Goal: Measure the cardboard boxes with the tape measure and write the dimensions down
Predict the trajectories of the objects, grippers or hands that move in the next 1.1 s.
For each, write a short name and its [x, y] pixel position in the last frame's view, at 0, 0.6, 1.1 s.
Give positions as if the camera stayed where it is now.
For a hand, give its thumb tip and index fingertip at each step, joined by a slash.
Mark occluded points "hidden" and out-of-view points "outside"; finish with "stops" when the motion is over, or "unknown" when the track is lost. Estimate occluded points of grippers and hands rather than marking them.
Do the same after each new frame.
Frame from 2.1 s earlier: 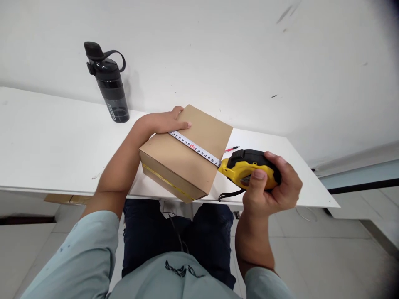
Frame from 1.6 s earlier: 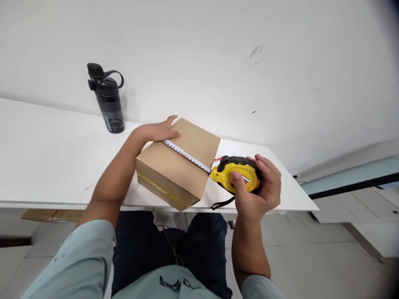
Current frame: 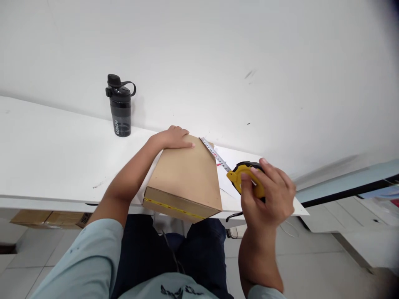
yellow and black tape measure: [248, 179] [239, 174] [233, 178]
left hand: [194, 146]/[188, 136] [184, 137]/[169, 139] [190, 137]/[183, 142]
right hand: [243, 174]/[249, 170] [234, 169]/[234, 160] [228, 175]/[229, 169]

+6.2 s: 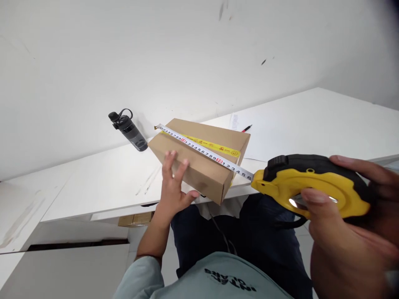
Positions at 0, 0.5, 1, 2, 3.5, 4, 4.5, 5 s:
brown cardboard box with yellow tape: [198, 156] [204, 147] [185, 140] [195, 143] [173, 133] stops
yellow and black tape measure: hidden hidden [288, 152] hidden [194, 123] [175, 113] stops
left hand: [200, 197]/[188, 161] [203, 177]/[197, 159] [143, 137]/[149, 129] [190, 162]/[170, 136] [193, 160]/[183, 146] [181, 152]/[181, 143] [179, 152]/[180, 143] [173, 149]/[171, 143]

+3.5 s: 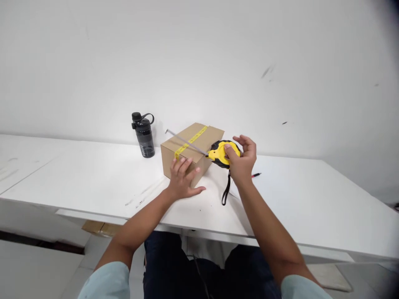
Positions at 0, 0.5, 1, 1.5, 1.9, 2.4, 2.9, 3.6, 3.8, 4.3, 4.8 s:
yellow and black tape measure: [224, 154] [204, 136] [203, 133] [203, 133] [206, 128] [201, 132] [201, 131] [204, 131] stops
red and black pen: [254, 175] [254, 175] [254, 175] [254, 175] [252, 168] [252, 168] [283, 174] [269, 173] [267, 174] [264, 174] [263, 175]
left hand: [201, 186]/[197, 168] [191, 173]/[197, 165] [188, 172]/[194, 164] [183, 166]/[183, 160] [198, 140]/[193, 123] [192, 141]/[190, 126] [189, 139]/[192, 126] [192, 140]/[194, 128] [194, 141]/[195, 129] [195, 140]/[198, 129] [195, 139]/[198, 131]
right hand: [225, 145]/[237, 137] [200, 126]/[204, 121] [230, 129]/[228, 124] [260, 173]/[251, 160] [254, 170]/[248, 172] [251, 170]/[247, 172] [252, 166]/[256, 166] [242, 169]/[245, 179] [242, 170]/[247, 181] stops

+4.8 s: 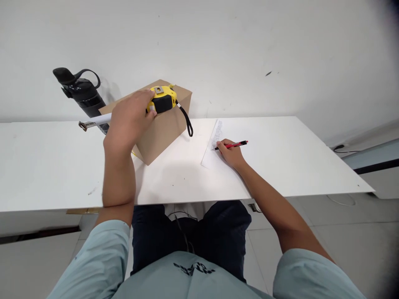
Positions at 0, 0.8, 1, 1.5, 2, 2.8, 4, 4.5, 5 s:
yellow and black tape measure: [161, 99] [159, 99] [159, 99] [159, 99] [159, 99] [159, 99] [158, 101] [153, 114] [151, 111]
left hand: [151, 110]/[157, 97] [140, 109]/[143, 111] [140, 109]/[142, 111] [139, 110]/[142, 112] [140, 110]/[142, 112] [141, 110]/[142, 111] [141, 111]/[143, 112] [143, 118]/[148, 113] unknown

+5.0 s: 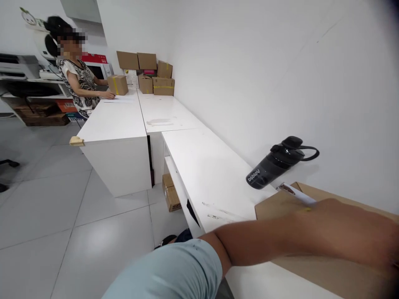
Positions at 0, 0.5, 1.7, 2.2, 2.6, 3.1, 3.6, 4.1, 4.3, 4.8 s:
brown cardboard box with yellow tape: [330, 245] [330, 245] [330, 245] [330, 245] [344, 231] [338, 247] [348, 260] [342, 252] [341, 253] [349, 261]

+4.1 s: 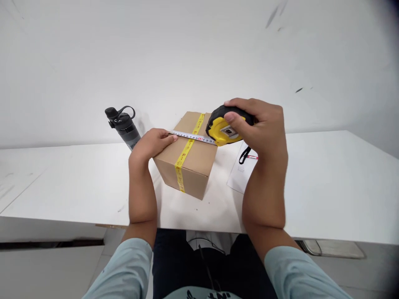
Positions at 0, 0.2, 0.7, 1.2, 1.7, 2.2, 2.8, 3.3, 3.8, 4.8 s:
brown cardboard box with yellow tape: [187, 155] [187, 156] [191, 156] [198, 155] [199, 158] [197, 157] [198, 156] [201, 165] [203, 168] [210, 175]
yellow and black tape measure: [229, 125] [232, 127] [237, 129] [246, 140] [268, 150] [256, 150] [253, 147] [246, 148] [250, 149] [253, 145]
left hand: [179, 137]/[176, 144] [179, 137]/[176, 145] [180, 137]/[180, 143] [181, 137]/[177, 145] [180, 138]/[177, 147] [180, 139]/[180, 143] [180, 137]/[182, 141] [184, 146]/[183, 142] [188, 133]/[186, 123] [181, 135]/[171, 138]
right hand: [225, 115]/[221, 109] [228, 114]/[223, 110] [235, 117]/[230, 113] [268, 132]/[261, 118] [302, 145]/[293, 132] [287, 148]/[281, 135] [254, 162]/[294, 146] [233, 153]/[271, 155] [233, 155]/[268, 147] [236, 151]/[275, 124]

